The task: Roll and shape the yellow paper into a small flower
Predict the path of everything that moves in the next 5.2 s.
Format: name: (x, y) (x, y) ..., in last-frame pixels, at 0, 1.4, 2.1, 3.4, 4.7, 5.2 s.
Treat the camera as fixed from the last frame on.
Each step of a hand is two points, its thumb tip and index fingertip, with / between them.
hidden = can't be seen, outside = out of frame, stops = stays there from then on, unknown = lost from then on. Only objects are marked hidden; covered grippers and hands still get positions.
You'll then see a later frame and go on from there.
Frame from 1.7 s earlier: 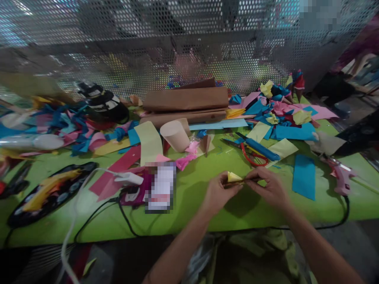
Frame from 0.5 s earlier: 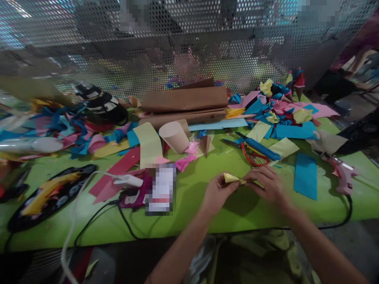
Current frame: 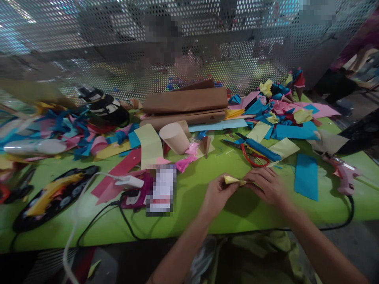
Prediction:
small yellow paper piece: (231, 180) (238, 185) (235, 182) (241, 186) (241, 182) (244, 174)
left hand: (241, 183)/(237, 184) (242, 188)/(243, 182) (240, 183)/(238, 181) (243, 192)/(246, 182) (239, 184)/(242, 182) (239, 175)/(242, 173)
right hand: (247, 183)/(243, 180) (250, 180)/(248, 182) (247, 185)/(243, 180) (250, 182)/(249, 182) (249, 182)/(244, 180) (249, 175)/(248, 175)

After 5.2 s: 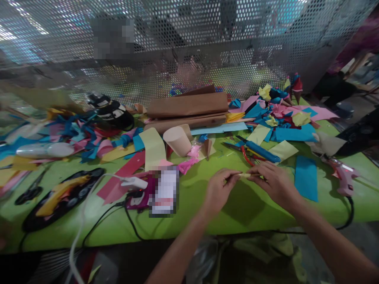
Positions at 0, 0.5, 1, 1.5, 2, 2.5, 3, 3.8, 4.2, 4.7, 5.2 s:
small yellow paper piece: (244, 175) (243, 159) (241, 165) (241, 167) (237, 164) (239, 167) (241, 167) (243, 168) (245, 170) (238, 163) (240, 169)
left hand: (239, 176)/(242, 174) (238, 162)/(244, 157) (238, 167)/(242, 164) (239, 170)/(242, 166) (235, 165)/(237, 166) (237, 169)/(240, 167) (237, 169)/(236, 171) (238, 170)/(238, 168) (240, 172)/(239, 171) (234, 169)/(234, 171) (242, 172)/(240, 180)
right hand: (249, 176)/(248, 176) (248, 159)/(250, 161) (246, 165)/(249, 169) (246, 165)/(251, 172) (247, 166)/(243, 160) (247, 168)/(245, 165) (246, 167)/(246, 167) (249, 165)/(252, 173) (249, 164)/(257, 173) (253, 160)/(247, 156) (249, 165)/(246, 164)

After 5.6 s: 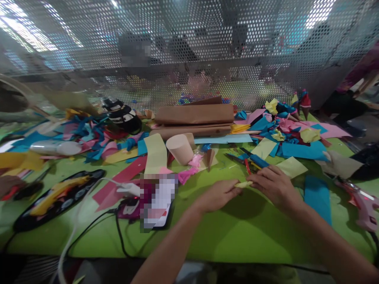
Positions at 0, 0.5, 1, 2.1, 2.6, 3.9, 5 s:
left hand: (243, 189)/(239, 195) (238, 186)/(236, 188) stops
right hand: (252, 182)/(248, 180) (252, 181)/(249, 180) (251, 181)/(250, 179) (251, 180)/(245, 169) (251, 179)/(250, 178) (249, 180)/(249, 177) (251, 179)/(252, 180)

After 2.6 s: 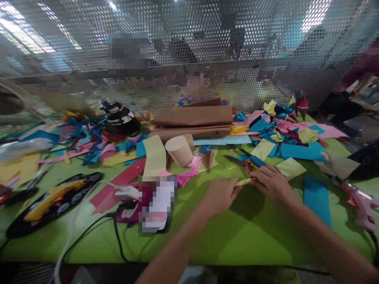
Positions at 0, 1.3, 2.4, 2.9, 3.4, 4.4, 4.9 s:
small yellow paper piece: (243, 182) (244, 181) (245, 181) (245, 181) (245, 181) (230, 173) (226, 172)
thin orange pencil: hidden hidden hidden hidden hidden (259, 167) (244, 203)
left hand: (241, 186)/(236, 189) (239, 185)/(236, 186) (239, 185)/(236, 187) (239, 184)/(238, 185) (240, 183)/(239, 183) (224, 177)/(229, 169) (231, 172)/(231, 174)
right hand: (250, 181)/(250, 179) (249, 181)/(249, 178) (250, 180)/(252, 181) (250, 180)/(252, 181) (249, 180)/(252, 183) (274, 168)/(269, 168) (256, 178)/(249, 171)

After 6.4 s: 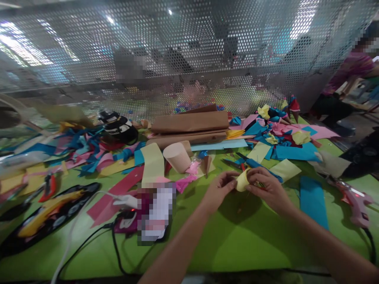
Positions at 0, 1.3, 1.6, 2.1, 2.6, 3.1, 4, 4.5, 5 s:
small yellow paper piece: (243, 181) (242, 179) (240, 177) stops
left hand: (239, 181)/(239, 177) (246, 188)/(247, 176) (243, 186)/(241, 172) (245, 188)/(243, 172) (241, 184)/(242, 173) (242, 185)/(241, 171) (240, 183)/(241, 173) stops

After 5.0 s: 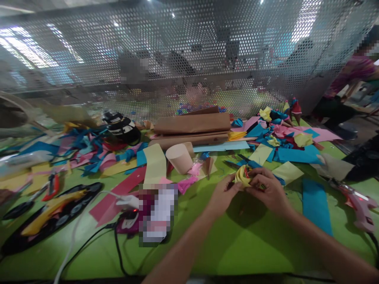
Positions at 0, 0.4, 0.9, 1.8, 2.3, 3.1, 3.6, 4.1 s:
small yellow paper piece: (242, 177) (239, 176) (240, 177) (240, 177) (247, 187) (246, 185) (245, 187) (243, 189)
left hand: (243, 182)/(244, 175) (240, 180)/(241, 175) (242, 182)/(243, 175) (241, 182)/(242, 175) (250, 194)/(249, 184) (245, 189)/(248, 186) (249, 193)/(245, 188) (253, 201)/(249, 184)
right hand: (247, 186)/(253, 189) (249, 184)/(248, 183) (250, 184)/(247, 186) (251, 182)/(249, 178) (252, 180)/(248, 177) (250, 179)/(251, 182) (252, 179)/(254, 183) (246, 189)/(244, 181)

